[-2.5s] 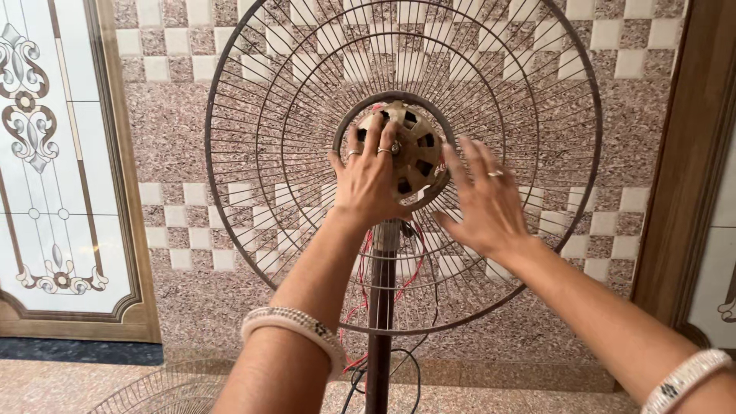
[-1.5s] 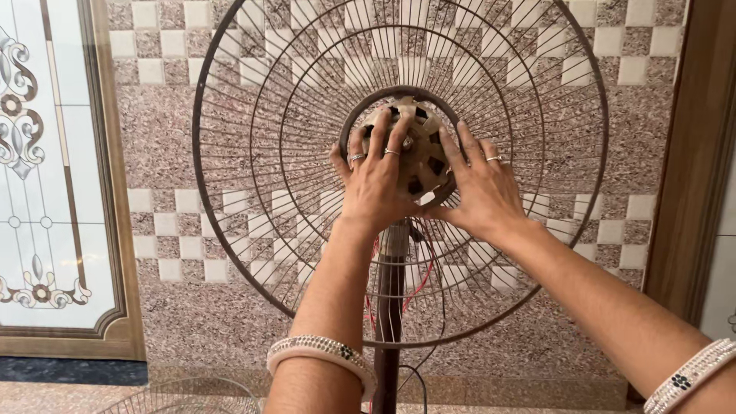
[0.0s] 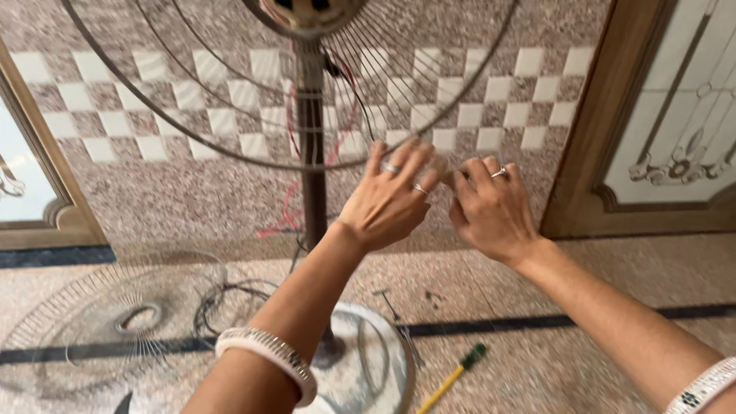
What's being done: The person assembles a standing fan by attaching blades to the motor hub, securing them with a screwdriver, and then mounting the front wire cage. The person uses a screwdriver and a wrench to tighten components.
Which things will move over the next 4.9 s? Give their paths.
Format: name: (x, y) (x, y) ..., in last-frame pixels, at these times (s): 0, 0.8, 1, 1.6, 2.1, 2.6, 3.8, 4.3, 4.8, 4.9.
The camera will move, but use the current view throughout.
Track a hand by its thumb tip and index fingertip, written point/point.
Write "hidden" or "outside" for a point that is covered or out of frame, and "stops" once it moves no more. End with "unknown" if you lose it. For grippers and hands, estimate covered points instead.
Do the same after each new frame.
small silver open-end wrench: (409, 342) (409, 342) (409, 342) (409, 342) (409, 342) (408, 332) (420, 315) (440, 241) (501, 84) (523, 36)
left hand: (420, 206)/(438, 160) (404, 296)/(411, 270) (402, 310)/(407, 282) (401, 335)/(399, 308) (393, 340)/(397, 313) (398, 346)/(391, 316) (394, 346)/(394, 312) (424, 255)/(423, 227) (489, 154)/(470, 137) (507, 119)/(483, 103)
right hand: (458, 202)/(455, 178) (484, 304)/(475, 276) (479, 309)/(461, 284) (435, 318)/(425, 296) (422, 331)/(418, 334) (400, 346)/(408, 342) (412, 325)/(410, 328) (430, 242)/(426, 248) (477, 142)/(464, 152) (491, 114)/(480, 125)

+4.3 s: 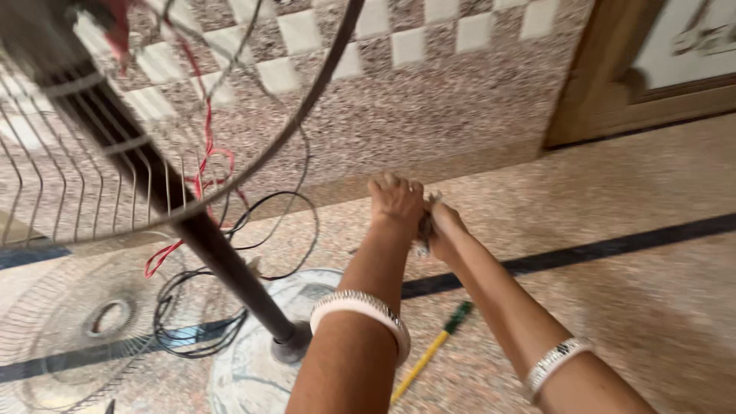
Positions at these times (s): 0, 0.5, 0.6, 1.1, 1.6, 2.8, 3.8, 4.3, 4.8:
small silver open-end wrench: (427, 225) outside outside hidden hidden hidden hidden hidden hidden
left hand: (414, 224)/(413, 183) (509, 81)/(476, 45) (549, 8)/outside unknown
right hand: (424, 199)/(418, 208) (489, 55)/(467, 73) outside/(495, 22) outside outside outside outside unknown

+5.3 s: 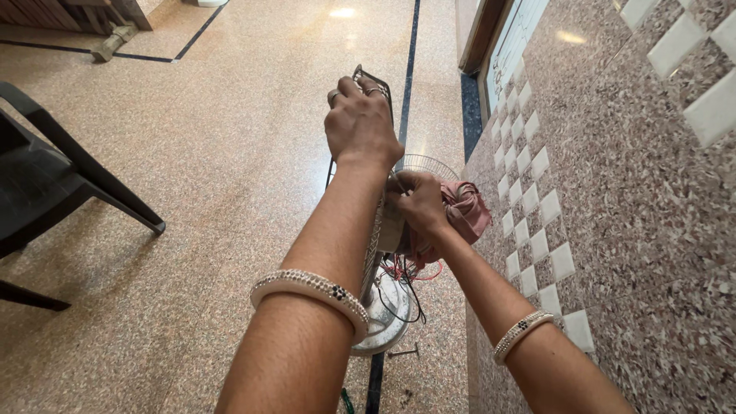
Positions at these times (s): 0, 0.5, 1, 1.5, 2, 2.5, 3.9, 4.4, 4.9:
dark wire rear fan cage: (377, 213) (376, 213) (375, 216) (379, 218) (376, 215) (376, 215) (327, 167) stops
left hand: (377, 141)/(351, 77) (374, 140)/(351, 77) (376, 139)/(352, 84) (375, 138)/(346, 78) (376, 137)/(348, 82) (375, 137)/(344, 77) (371, 159)/(360, 148) (378, 169)/(365, 145) (374, 166)/(364, 143)

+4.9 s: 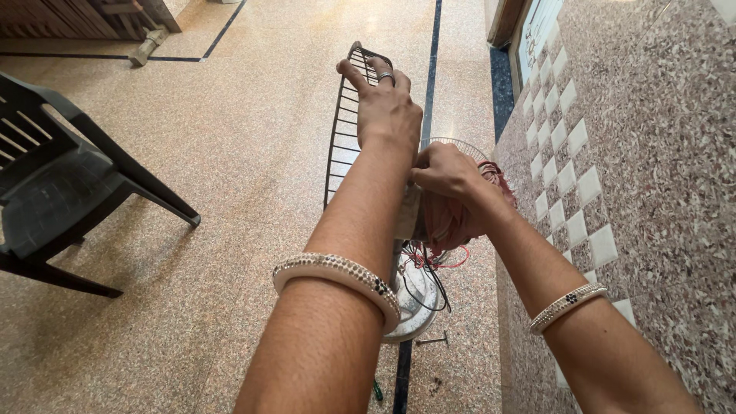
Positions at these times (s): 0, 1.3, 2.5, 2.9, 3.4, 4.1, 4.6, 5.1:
dark wire rear fan cage: (344, 155) (347, 151) (348, 156) (349, 147) (350, 145) (351, 138) (346, 137) (343, 145)
left hand: (394, 152)/(383, 128) (407, 160)/(386, 127) (400, 141)/(392, 122) (408, 155)/(389, 126) (408, 157)/(393, 120) (403, 142)/(402, 109) (396, 138)/(395, 121) (397, 139)/(398, 112)

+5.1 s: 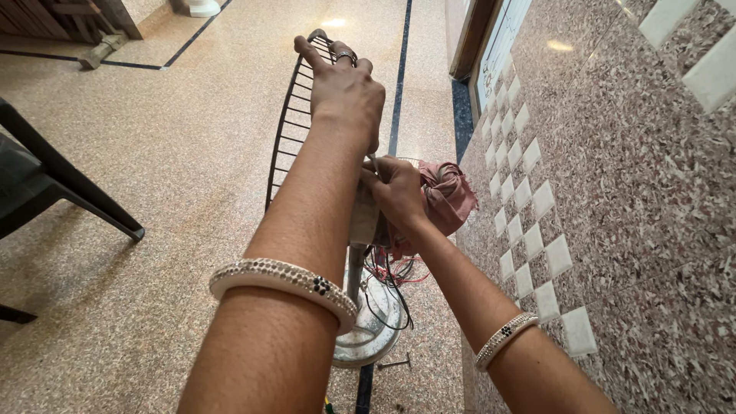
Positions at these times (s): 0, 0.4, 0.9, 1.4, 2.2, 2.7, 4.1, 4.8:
left hand: (348, 140)/(350, 113) (354, 151)/(350, 114) (354, 149)/(350, 115) (360, 156)/(351, 112) (353, 149)/(347, 117) (360, 154)/(352, 112) (348, 141)/(347, 117) (347, 147)/(348, 112)
right hand: (359, 172)/(360, 169) (362, 173)/(361, 165) (360, 174)/(359, 168) (357, 174)/(365, 173) (358, 179)/(365, 166) (360, 175)/(367, 174) (368, 163)/(362, 169) (388, 169)/(371, 163)

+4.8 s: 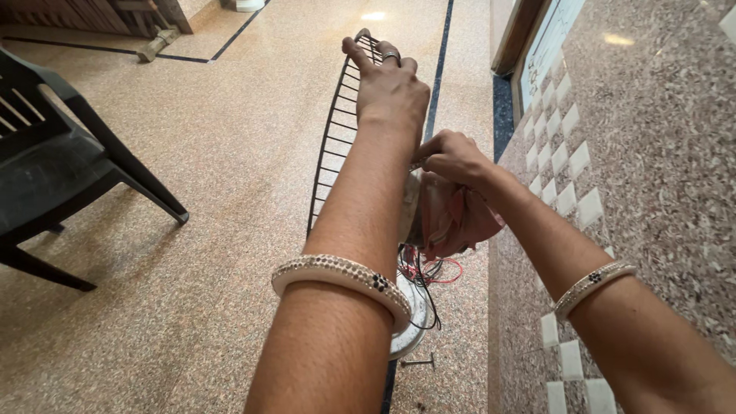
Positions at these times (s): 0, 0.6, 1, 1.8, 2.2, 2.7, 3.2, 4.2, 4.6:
small silver open-end wrench: (416, 166) (430, 157) (440, 151) (431, 139) (434, 146) (427, 135) (440, 179) (425, 132) (426, 129)
right hand: (431, 167)/(413, 160) (425, 178)/(408, 165) (439, 140)/(434, 142) (426, 137)/(425, 142) (429, 140)/(435, 144) (423, 131)/(422, 136) (436, 172)/(449, 176) (414, 118)/(411, 127) (418, 120)/(413, 127)

